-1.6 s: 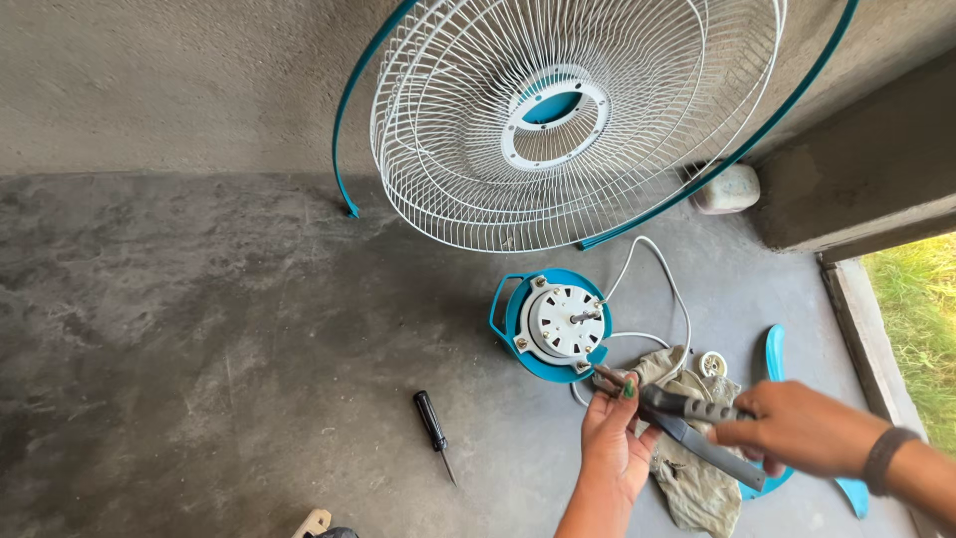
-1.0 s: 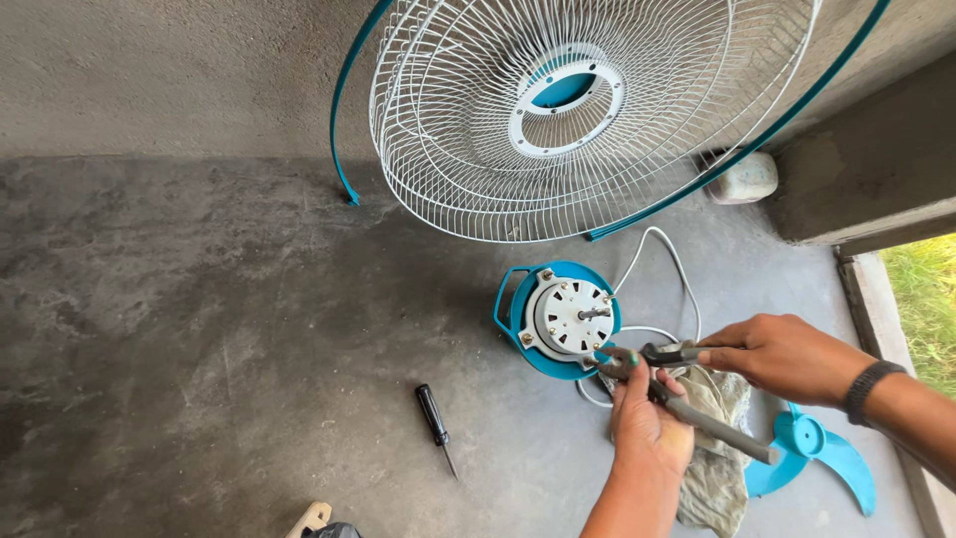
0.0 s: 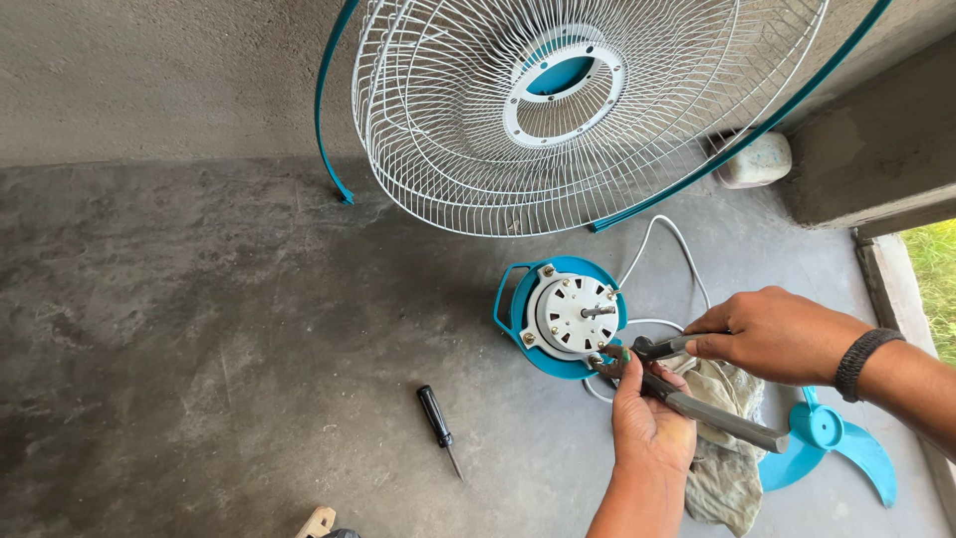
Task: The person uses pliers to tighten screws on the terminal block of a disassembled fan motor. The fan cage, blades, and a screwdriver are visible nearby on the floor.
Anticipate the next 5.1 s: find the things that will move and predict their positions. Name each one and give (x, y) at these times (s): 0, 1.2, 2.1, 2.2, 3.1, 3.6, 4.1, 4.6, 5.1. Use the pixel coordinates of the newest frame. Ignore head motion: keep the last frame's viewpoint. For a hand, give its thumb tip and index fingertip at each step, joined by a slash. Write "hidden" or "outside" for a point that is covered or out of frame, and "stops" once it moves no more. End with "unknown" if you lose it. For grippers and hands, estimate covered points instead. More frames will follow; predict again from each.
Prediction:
grey-handled metal pliers: (660, 371) (653, 365) (642, 367) (640, 370) (639, 388) (652, 425) (634, 469) (644, 407) (654, 409)
left hand: (627, 354)/(639, 353) (612, 342)/(639, 332) (580, 387)/(601, 381) (573, 377)/(587, 365) (568, 364)/(582, 360) (568, 365)/(591, 359) (575, 366)/(596, 365) (569, 361)/(591, 356) (567, 362)/(596, 359)
right hand: (690, 348)/(687, 340) (681, 334)/(673, 332) (722, 374)/(674, 316) (712, 374)/(664, 315) (637, 401)/(675, 446) (711, 465)/(682, 469) (650, 527)/(647, 485) (679, 465)/(668, 423) (706, 452)/(688, 416)

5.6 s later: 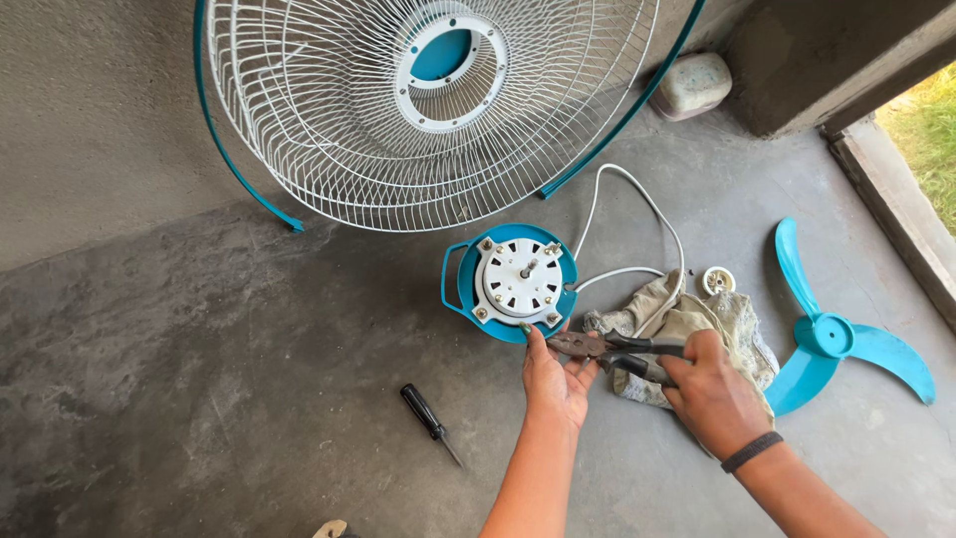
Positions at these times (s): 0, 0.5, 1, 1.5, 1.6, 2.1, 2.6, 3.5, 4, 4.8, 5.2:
grey-handled metal pliers: (614, 353) (616, 348) (600, 393) (633, 346) (633, 331) (622, 306) (603, 372) (577, 394) stops
right hand: (669, 393)/(663, 362) (682, 391)/(672, 374) (652, 439)/(642, 429) (672, 394)/(646, 366) (679, 375)/(651, 341) (672, 325)/(644, 301) (625, 432)/(631, 404) (573, 342)/(580, 320) (561, 326)/(564, 319) (549, 325)/(555, 312) (549, 323)/(560, 319)

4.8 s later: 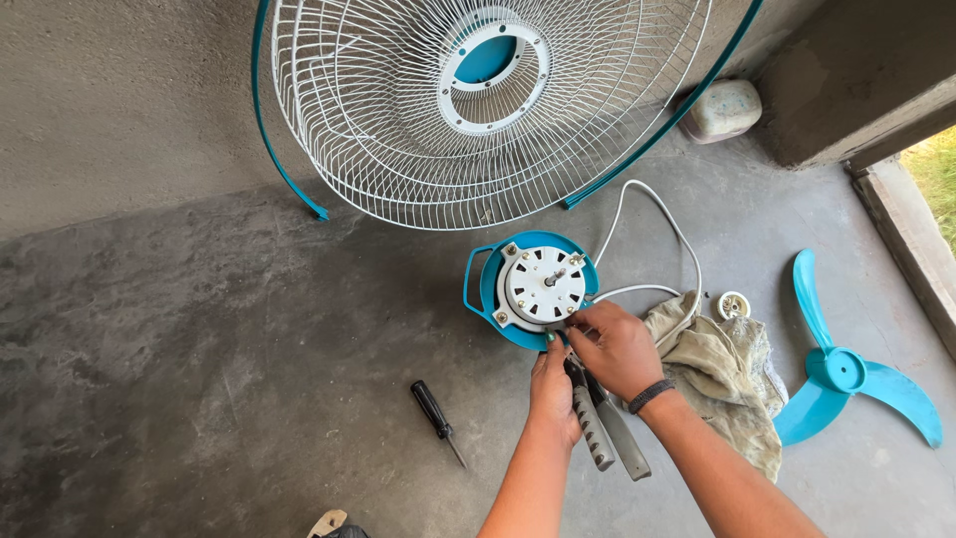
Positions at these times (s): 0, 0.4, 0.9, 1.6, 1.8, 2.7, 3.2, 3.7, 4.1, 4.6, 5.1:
grey-handled metal pliers: (590, 403) (589, 401) (583, 398) (584, 398) (581, 398) (586, 398) (574, 401) (579, 395) (565, 414) (573, 405) (570, 407)
right hand: (567, 329)/(573, 317) (565, 328)/(576, 324) (563, 330)/(585, 326) (572, 329)/(576, 324) (566, 327)/(580, 324) (578, 332)/(573, 323) (572, 332)/(578, 322) (588, 334)/(577, 321) (568, 328)/(579, 327) (575, 329)/(573, 321) (572, 337)/(573, 324)

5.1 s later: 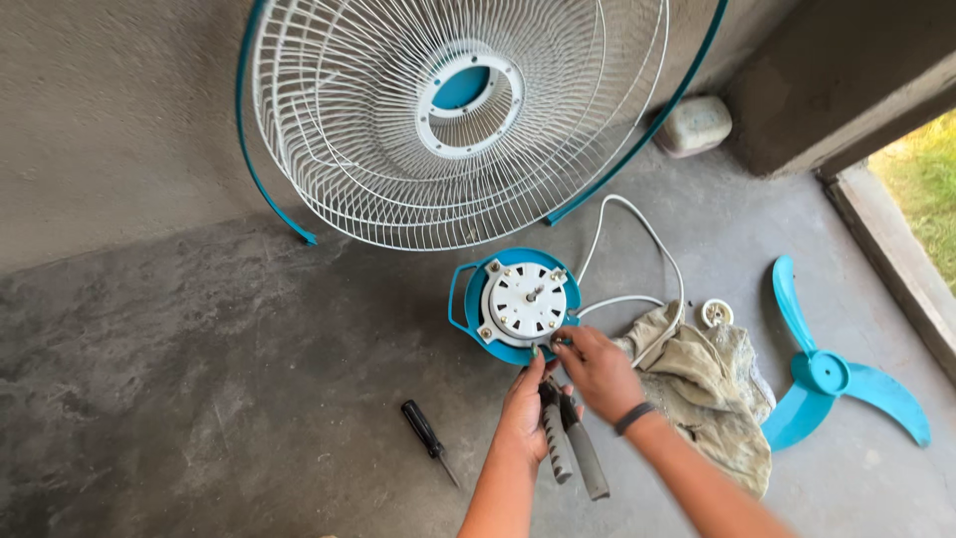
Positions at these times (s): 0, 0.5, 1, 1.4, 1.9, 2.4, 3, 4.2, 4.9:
grey-handled metal pliers: (562, 415) (561, 405) (561, 410) (562, 405) (564, 408) (592, 424) (630, 288) (600, 296) (614, 302)
left hand: (536, 351)/(555, 353) (536, 344)/(559, 343) (534, 342)/(554, 351) (537, 341)/(556, 350) (540, 344)/(555, 351) (568, 372)/(569, 355) (626, 323)/(618, 287) (619, 294)/(578, 320) (637, 318)/(594, 316)
right hand: (559, 345)/(560, 332) (556, 340)/(568, 333) (562, 342)/(557, 331) (558, 340)/(562, 329) (571, 380)/(572, 381) (635, 519)/(612, 422) (647, 244)/(644, 268) (620, 231)/(619, 278) (631, 243)/(626, 290)

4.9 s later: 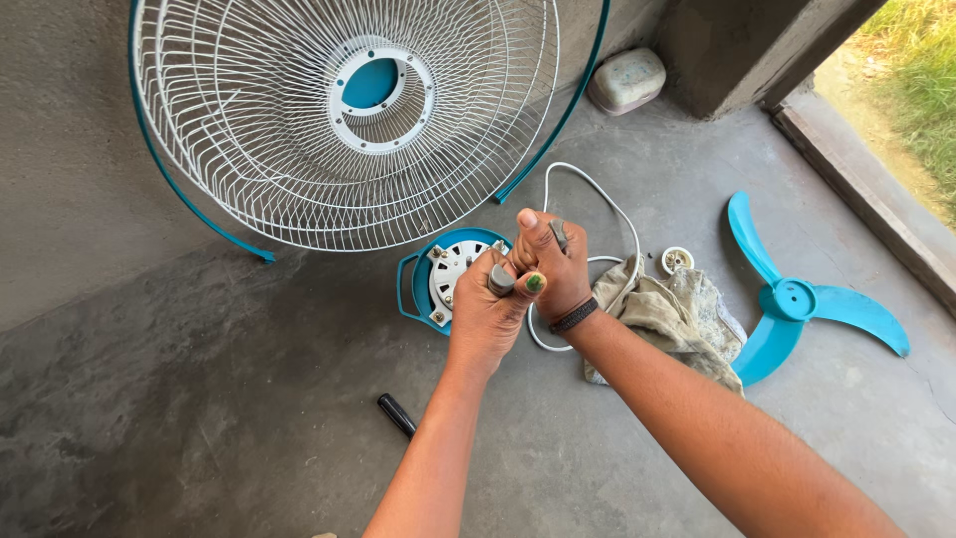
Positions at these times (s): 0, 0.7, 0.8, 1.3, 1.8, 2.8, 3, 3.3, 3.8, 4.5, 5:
grey-handled metal pliers: (523, 269) (519, 265) (519, 265) (519, 265) (520, 263) (498, 273) (475, 304) (467, 305) (463, 312) (488, 303) (491, 317)
left hand: (537, 280)/(513, 287) (538, 278)/(507, 283) (540, 279)/(509, 282) (541, 281)/(510, 284) (529, 274)/(495, 211) (545, 297)/(544, 271) (486, 336)/(473, 305) (494, 329)/(513, 322) (489, 324)/(524, 317) stops
right hand: (528, 212)/(537, 257) (525, 216)/(536, 256) (525, 216)/(537, 258) (528, 215)/(538, 257) (549, 218)/(539, 255) (492, 302)/(472, 288) (494, 285)/(478, 280) (492, 289)/(476, 285) (518, 288)/(497, 278) (514, 278)/(523, 271) (525, 353)/(544, 316)

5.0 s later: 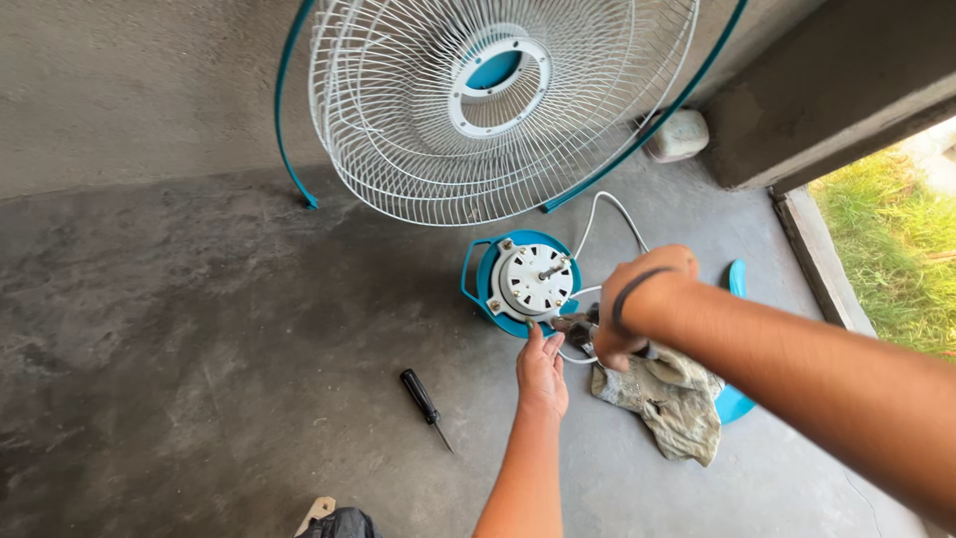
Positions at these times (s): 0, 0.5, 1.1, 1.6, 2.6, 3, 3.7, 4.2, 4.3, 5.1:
grey-handled metal pliers: (590, 324) (600, 353) (628, 372) (622, 371) (612, 353) (612, 354) (612, 350) (612, 359) (611, 363) (581, 383)
left hand: (530, 326)/(548, 330) (531, 326)/(553, 326) (610, 364)/(614, 362) (623, 362)/(627, 375) (611, 349)/(623, 365) (610, 350)/(620, 354) (609, 345)/(629, 345) (523, 325)/(547, 328) (523, 324)/(548, 327) (528, 329)/(558, 333)
right hand: (628, 366)/(640, 335) (622, 366)/(644, 399) (651, 389)/(683, 388) (647, 386)/(674, 393) (648, 353)/(672, 350) (645, 357)/(668, 364) (666, 401)/(646, 326) (644, 423)/(644, 346) (637, 426)/(643, 349) (565, 463)/(621, 398)

